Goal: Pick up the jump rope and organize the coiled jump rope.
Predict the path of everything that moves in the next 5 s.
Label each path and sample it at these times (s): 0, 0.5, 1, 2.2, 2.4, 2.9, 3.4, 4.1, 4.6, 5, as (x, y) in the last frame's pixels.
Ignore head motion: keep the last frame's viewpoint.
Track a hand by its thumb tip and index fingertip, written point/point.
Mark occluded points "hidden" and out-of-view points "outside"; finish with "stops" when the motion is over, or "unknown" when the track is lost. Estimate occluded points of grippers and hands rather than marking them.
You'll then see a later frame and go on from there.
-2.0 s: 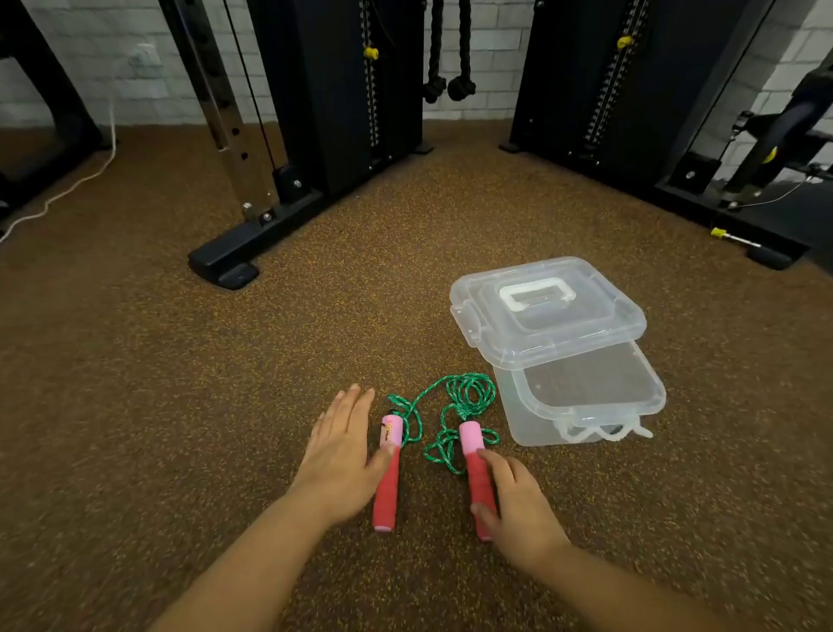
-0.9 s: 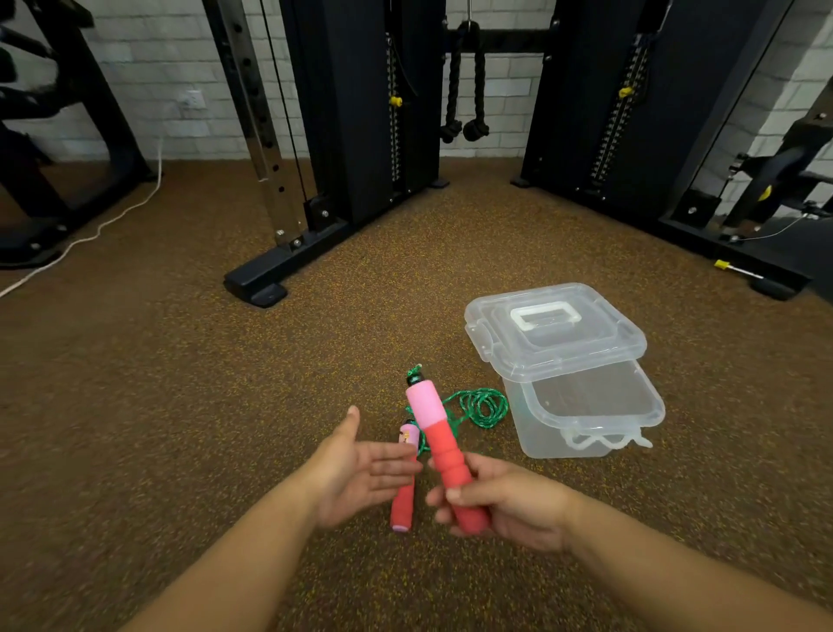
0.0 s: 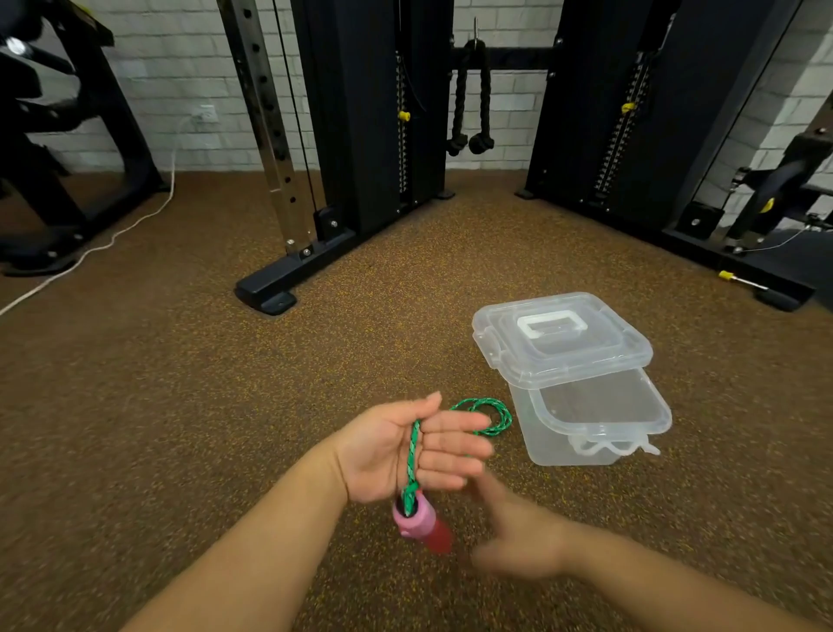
green jump rope with red and pink handles: (411, 489) (407, 507) (396, 490) (410, 454) (408, 450) (398, 489) (389, 466) (398, 448) (401, 475) (391, 460)
left hand: (438, 395)/(486, 421) (467, 416)/(505, 457) (444, 395)/(486, 431) (387, 349)/(441, 361) (388, 352)/(437, 367) (462, 420)/(470, 476) (420, 373)/(436, 422) (395, 351)/(450, 389) (457, 409)/(476, 455) (412, 368)/(435, 409)
right hand: (466, 546)/(446, 469) (463, 454)/(439, 436) (504, 418)/(497, 431) (445, 473)/(439, 489) (419, 489)/(439, 502) (450, 390)/(448, 415) (466, 439)/(466, 438) (427, 441)/(441, 457) (455, 381)/(451, 401) (473, 437)/(472, 454)

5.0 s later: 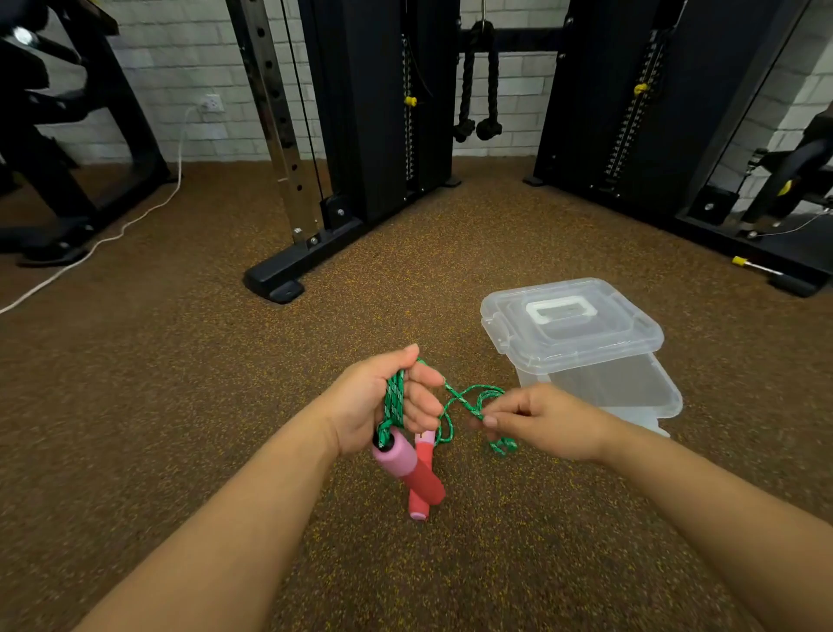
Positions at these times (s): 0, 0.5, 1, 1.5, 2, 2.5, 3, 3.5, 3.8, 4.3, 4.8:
green jump rope with red and pink handles: (400, 440) (412, 441) (401, 415) (402, 426) (408, 456) (398, 432) (401, 438) (407, 417) (407, 413) (414, 446) (402, 415)
left hand: (421, 350)/(444, 389) (446, 362)/(467, 404) (383, 320)/(424, 330) (398, 326)/(460, 403) (463, 380)/(487, 430) (408, 327)/(438, 364) (428, 344)/(455, 389) (404, 320)/(450, 340) (391, 316)/(449, 352) (471, 377)/(495, 443) (399, 310)/(445, 332)
right hand: (481, 419)/(480, 435) (451, 423)/(441, 383) (452, 444)/(465, 454) (424, 409)/(434, 416) (455, 374)/(456, 398) (478, 405)/(463, 408) (470, 432)/(465, 382) (446, 415)/(446, 437) (417, 437)/(441, 449) (459, 340)/(460, 360) (445, 427)/(446, 456)

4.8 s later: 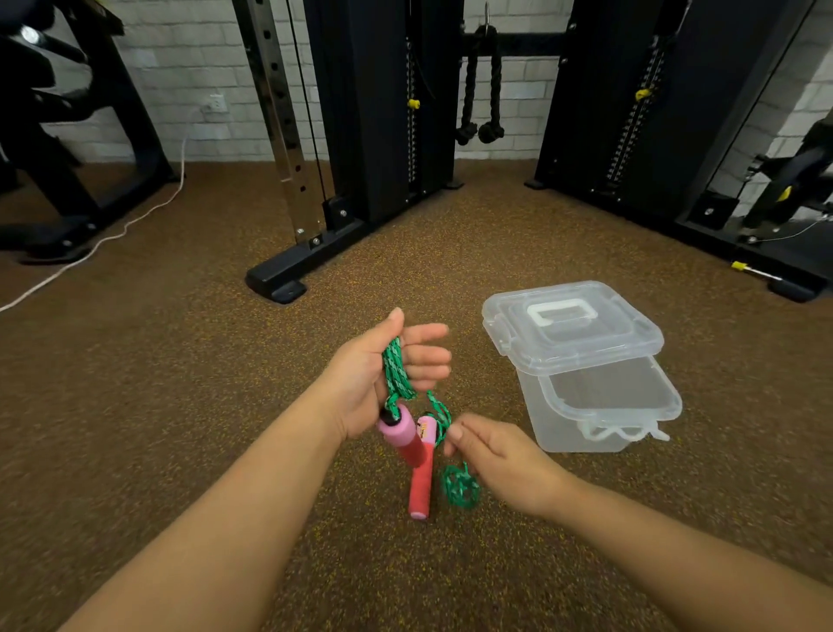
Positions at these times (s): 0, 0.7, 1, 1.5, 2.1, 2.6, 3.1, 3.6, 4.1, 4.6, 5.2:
green jump rope with red and pink handles: (406, 414) (400, 438) (399, 429) (392, 412) (413, 428) (409, 394) (408, 424) (397, 421) (397, 433) (397, 385) (407, 423)
left hand: (404, 310)/(449, 333) (469, 374)/(476, 431) (428, 329)/(448, 374) (401, 300)/(425, 340) (447, 330)/(463, 377) (407, 305)/(442, 313) (430, 329)/(470, 404) (420, 321)/(440, 373) (433, 327)/(427, 384) (376, 300)/(426, 319) (417, 317)/(467, 420)
right hand: (448, 427)/(449, 456) (463, 339)/(462, 368) (465, 369)/(439, 382) (478, 433)/(482, 441) (430, 383)/(418, 390) (424, 435)/(438, 443) (442, 352)/(446, 372) (469, 392)/(446, 385) (443, 389)/(437, 335) (429, 435)/(433, 455) (446, 333)/(445, 354)

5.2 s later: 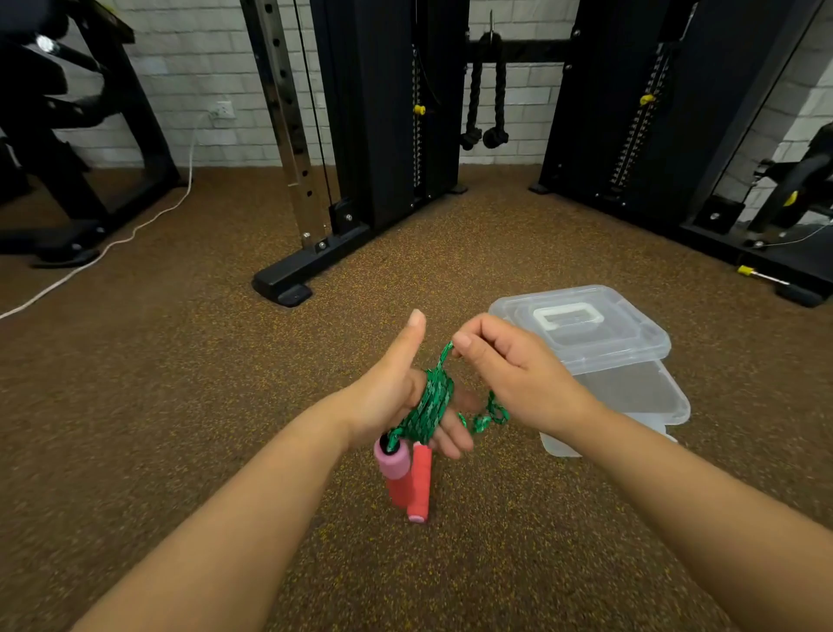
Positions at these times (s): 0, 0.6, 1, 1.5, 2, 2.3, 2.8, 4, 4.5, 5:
green jump rope with red and pink handles: (416, 425) (404, 408) (407, 386) (415, 416) (404, 427) (388, 403) (393, 414) (412, 426) (393, 433) (374, 393)
left hand: (427, 319)/(477, 422) (416, 307)/(463, 370) (384, 296)/(441, 330) (408, 309)/(464, 417) (444, 332)/(449, 382) (397, 297)/(391, 339) (415, 304)/(407, 348) (424, 313)/(474, 412) (430, 320)/(449, 380) (368, 283)/(409, 316)
right hand: (456, 336)/(455, 357) (478, 388)/(464, 412) (439, 438)/(454, 453) (453, 358)/(450, 379) (468, 357)/(466, 395) (488, 375)/(467, 398) (487, 411)/(496, 401) (452, 322)/(441, 353) (446, 381)/(439, 415) (475, 397)/(459, 404)

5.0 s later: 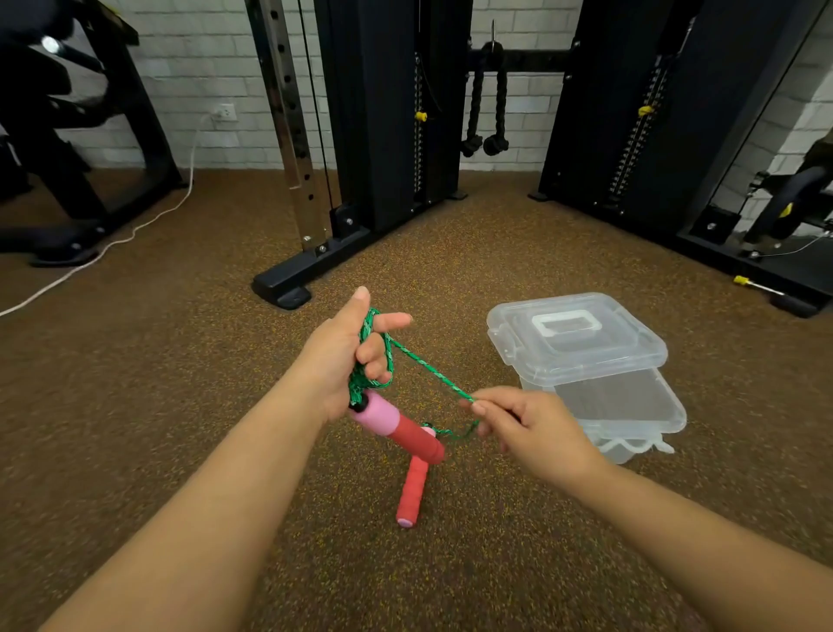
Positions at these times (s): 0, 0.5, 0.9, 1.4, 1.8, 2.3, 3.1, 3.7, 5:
green jump rope with red and pink handles: (375, 397) (400, 434) (401, 386) (406, 420) (400, 397) (399, 373) (418, 409) (431, 430) (493, 379)
left hand: (370, 288)/(410, 321) (457, 330)/(465, 393) (384, 290)/(436, 327) (461, 342)/(468, 414) (380, 275)/(392, 338) (350, 282)/(420, 319) (435, 300)/(422, 350) (471, 361)/(450, 386) (497, 404)/(517, 411)
right hand: (474, 403)/(459, 409) (437, 387)/(423, 392) (428, 447)/(436, 465) (456, 324)/(455, 350) (449, 384)/(441, 411) (428, 417)/(427, 447) (457, 353)/(448, 383) (452, 373)/(427, 360) (511, 374)/(479, 355)

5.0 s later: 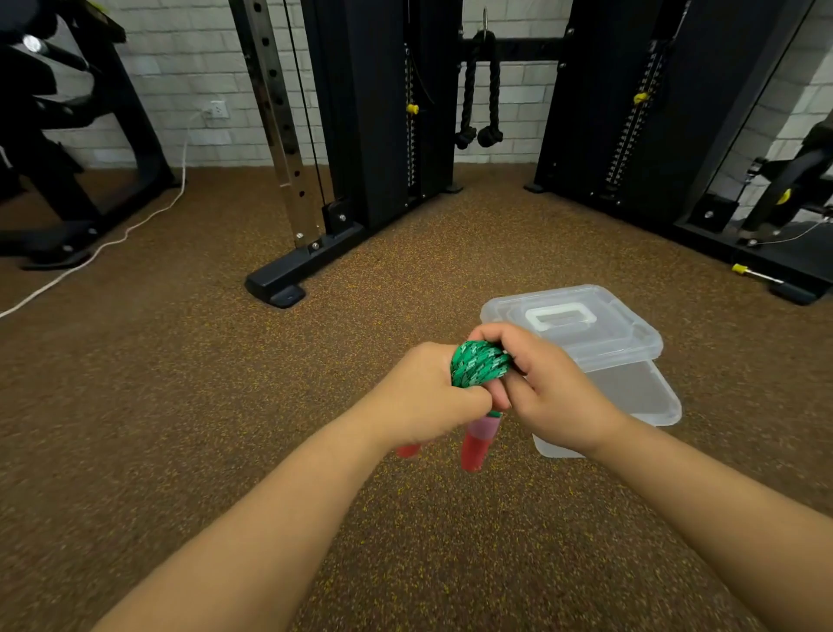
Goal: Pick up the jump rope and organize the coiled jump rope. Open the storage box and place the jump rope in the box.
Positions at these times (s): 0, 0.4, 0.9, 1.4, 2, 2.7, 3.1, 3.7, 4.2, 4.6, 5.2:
green jump rope with red and pink handles: (478, 375) (477, 407) (496, 386) (496, 379) (464, 396) (457, 398) (480, 395) (530, 379) (556, 377) (604, 322) (628, 282)
clear plastic lid with white handle: (573, 327) (573, 327) (573, 327) (573, 327) (568, 323) (454, 414) (459, 437) stops
clear plastic storage box: (621, 390) (621, 390) (621, 390) (621, 390) (621, 390) (621, 390) (621, 390) (631, 374) (642, 411) (683, 403) (683, 403)
left hand: (482, 401)/(500, 409) (477, 389)/(482, 369) (472, 354)/(485, 332) (469, 359)/(496, 329) (449, 374)/(465, 355) (460, 371)/(463, 356) (486, 370)/(490, 357) (542, 347)/(548, 336) (568, 345)/(576, 334) (608, 291)/(630, 287) (616, 271)/(616, 256)
right hand: (497, 370)/(464, 351) (493, 371)/(471, 357) (505, 352)/(494, 316) (608, 350)/(616, 339) (569, 348)/(564, 342) (462, 439)/(457, 438) (502, 447)/(494, 449) (599, 450)/(580, 426) (633, 491)/(595, 462) (639, 493)/(599, 402) (629, 389)/(625, 378)

